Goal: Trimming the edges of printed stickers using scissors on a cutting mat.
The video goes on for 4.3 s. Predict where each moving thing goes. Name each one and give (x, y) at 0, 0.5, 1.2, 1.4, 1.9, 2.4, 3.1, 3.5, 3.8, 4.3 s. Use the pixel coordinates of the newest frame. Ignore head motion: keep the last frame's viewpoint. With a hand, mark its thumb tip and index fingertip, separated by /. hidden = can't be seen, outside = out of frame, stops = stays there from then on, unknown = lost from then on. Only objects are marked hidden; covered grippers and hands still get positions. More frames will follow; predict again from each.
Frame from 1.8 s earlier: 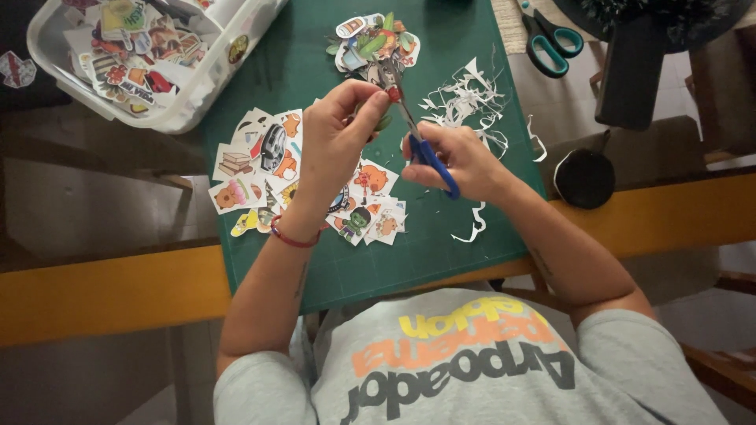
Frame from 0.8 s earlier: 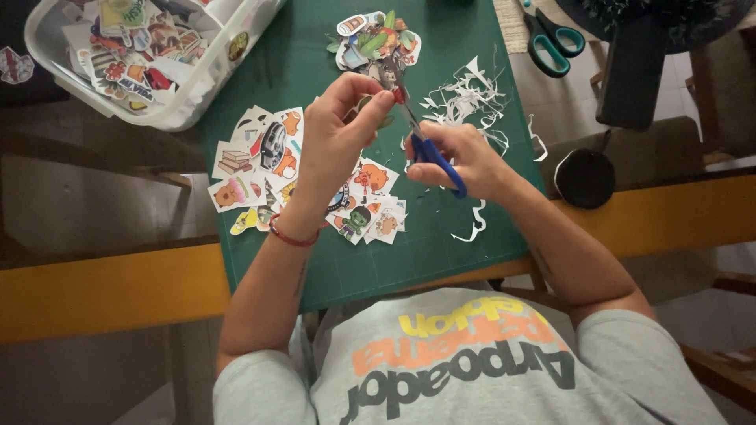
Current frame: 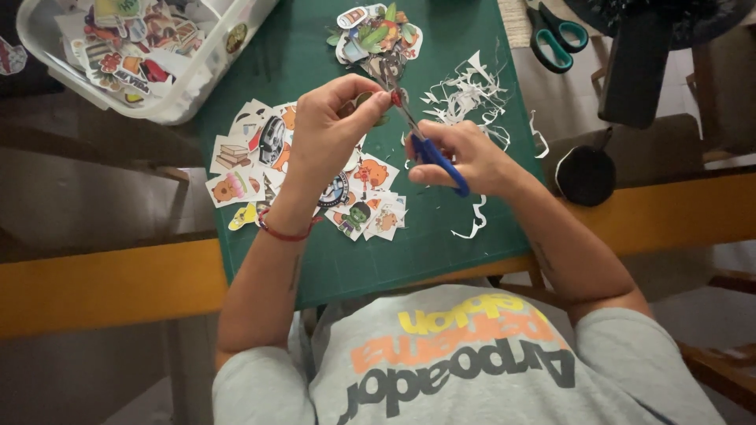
blue-handled scissors: (417, 130) (417, 129) (430, 128) (431, 127) (426, 130) (426, 128) (429, 129) (429, 129) (432, 125) (422, 120)
potted cactus sticker with red flower: (374, 109) (374, 107) (424, 123) (426, 123) (433, 123) (430, 124) (422, 131) (419, 133) (422, 123) (387, 109)
left hand: (389, 96)/(390, 105) (389, 97)/(388, 105) (411, 110)/(418, 123) (412, 111)/(414, 125) (405, 100)/(407, 102) (401, 101)/(404, 104) (396, 106)/(401, 111) (395, 103)/(399, 111) (409, 109)/(411, 116) (384, 87)/(397, 91)

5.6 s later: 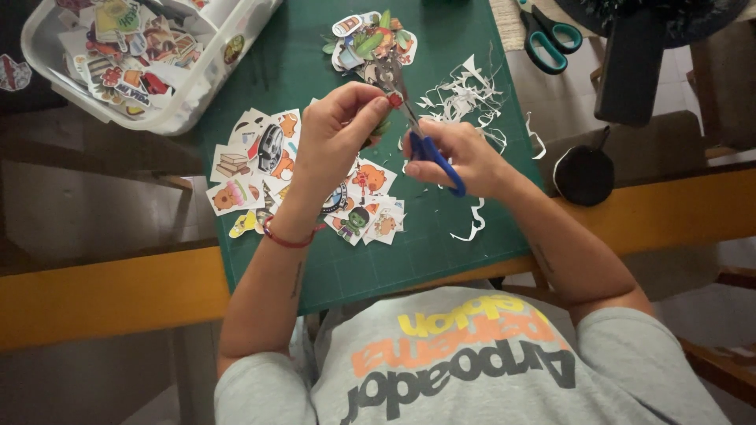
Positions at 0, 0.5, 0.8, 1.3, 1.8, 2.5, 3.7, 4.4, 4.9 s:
blue-handled scissors: (417, 128) (420, 127) (419, 129) (414, 133) (414, 135) (417, 132) (422, 126) (417, 132) (435, 110)
potted cactus sticker with red flower: (378, 124) (378, 129) (369, 115) (364, 112) (363, 112) (370, 117) (377, 113) (370, 117) (401, 95)
left hand: (384, 103)/(392, 103) (389, 108)/(396, 107) (382, 99)/(379, 97) (383, 103)/(379, 102) (384, 106)/(380, 104) (389, 108)/(386, 106) (390, 105)/(382, 91) (384, 106)/(384, 99) (415, 165)/(406, 56)
right hand: (403, 169)/(409, 159) (406, 166)/(411, 158) (409, 170)/(412, 164) (406, 178)/(408, 165) (409, 179)/(414, 168) (412, 175)/(411, 167) (415, 168)/(413, 161) (409, 174)/(411, 162) (419, 149)/(417, 141)

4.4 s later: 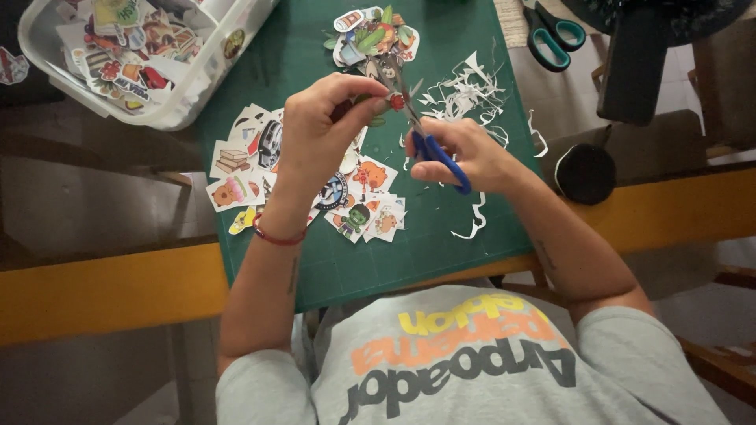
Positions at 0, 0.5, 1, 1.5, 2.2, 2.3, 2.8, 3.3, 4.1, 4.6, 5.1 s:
blue-handled scissors: (419, 129) (437, 107) (420, 122) (415, 125) (413, 129) (414, 128) (433, 116) (437, 116) (428, 117) (416, 125) (417, 123)
potted cactus sticker with red flower: (372, 113) (403, 90) (368, 92) (365, 93) (361, 95) (361, 94) (388, 101) (390, 101) (379, 93) (368, 92) (370, 91)
left hand: (386, 102)/(386, 95) (418, 162)/(409, 51) (387, 92)/(389, 108) (390, 98)/(382, 112) (385, 101)/(372, 118) (385, 101)/(372, 118) (402, 102)/(414, 131) (404, 105)/(409, 139) (389, 94)/(400, 122) (384, 97)/(383, 114) (386, 100)/(386, 116)
right hand: (411, 171)/(412, 160) (421, 146)/(419, 138) (402, 164)/(406, 148) (400, 175)/(407, 156) (403, 175)/(413, 162) (403, 176)/(413, 163) (413, 162)/(406, 144) (424, 164)/(411, 148) (414, 166)/(416, 152) (406, 178)/(407, 159) (407, 181)/(403, 155)

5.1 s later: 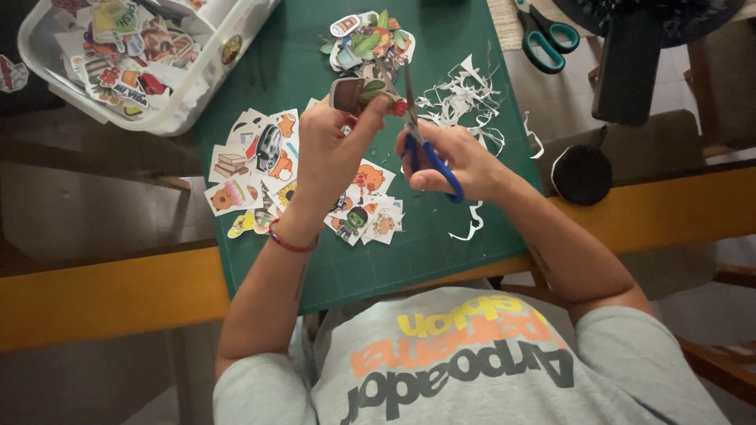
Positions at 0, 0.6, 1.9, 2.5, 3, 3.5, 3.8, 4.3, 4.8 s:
blue-handled scissors: (413, 126) (414, 127) (430, 124) (433, 120) (427, 121) (412, 131) stops
potted cactus sticker with red flower: (366, 96) (367, 96) (384, 111) (395, 114) (381, 102) (364, 86) (365, 88) (364, 85) (370, 75)
left hand: (382, 104)/(383, 120) (382, 103)/(383, 122) (401, 111)/(408, 125) (413, 120)/(412, 144) (396, 102)/(401, 125) (376, 98)/(361, 128) (377, 99)/(362, 129) (377, 98)/(367, 122) (381, 99)/(380, 115)
right hand: (404, 184)/(400, 158) (405, 184)/(398, 157) (421, 180)/(404, 154) (421, 170)/(410, 151) (417, 176)/(408, 152) (410, 186)/(403, 167) (414, 188)/(399, 166) (410, 188)/(404, 171) (408, 186)/(404, 168)

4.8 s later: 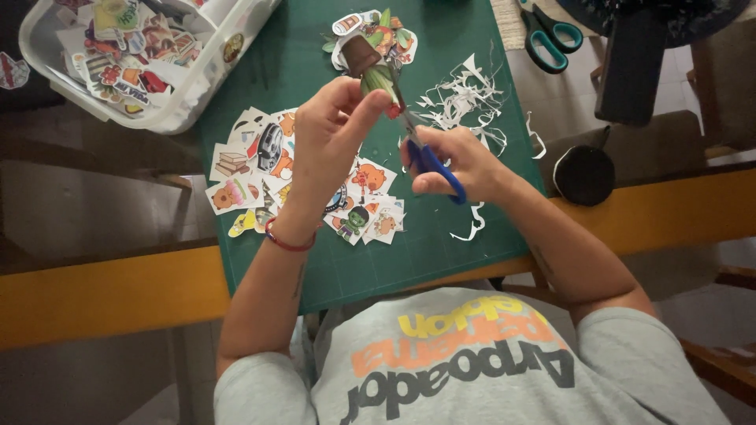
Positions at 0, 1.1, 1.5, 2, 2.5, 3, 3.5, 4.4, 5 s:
blue-handled scissors: (412, 133) (411, 134) (411, 132) (419, 132) (425, 134) (426, 133) (431, 131) (431, 125) (412, 133)
potted cactus sticker with red flower: (373, 73) (385, 72) (381, 71) (379, 85) (380, 94) (381, 105) (390, 115) (383, 95) (377, 79)
left hand: (384, 97)/(383, 113) (389, 103)/(392, 111) (392, 101)/(393, 108) (388, 105)/(389, 115) (393, 111)/(398, 121) (404, 118)/(406, 132) (412, 125)/(410, 145) (390, 106)/(391, 121) (373, 87)/(378, 103)
right hand: (411, 185)/(407, 166) (410, 185)/(407, 167) (405, 188)/(412, 169) (410, 191)/(405, 167) (424, 192)/(403, 164) (421, 189)/(405, 163) (424, 186)/(410, 165) (421, 177)/(413, 156) (408, 190)/(410, 172)

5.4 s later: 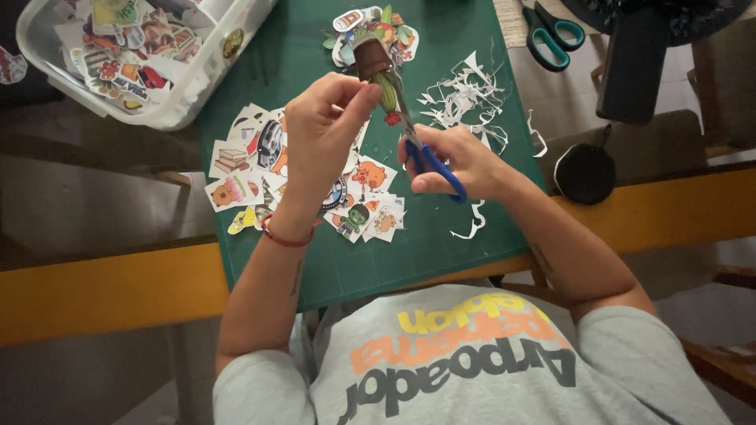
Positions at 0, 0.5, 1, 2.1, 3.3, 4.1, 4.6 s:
potted cactus sticker with red flower: (380, 80) (381, 81) (382, 81) (402, 57) (416, 67) (420, 68) (413, 66)
left hand: (377, 87)/(372, 108) (377, 88)/(374, 105) (378, 89)/(373, 108) (396, 101)/(399, 105) (389, 97)/(392, 105) (391, 101)/(395, 107) (398, 104)/(401, 112)

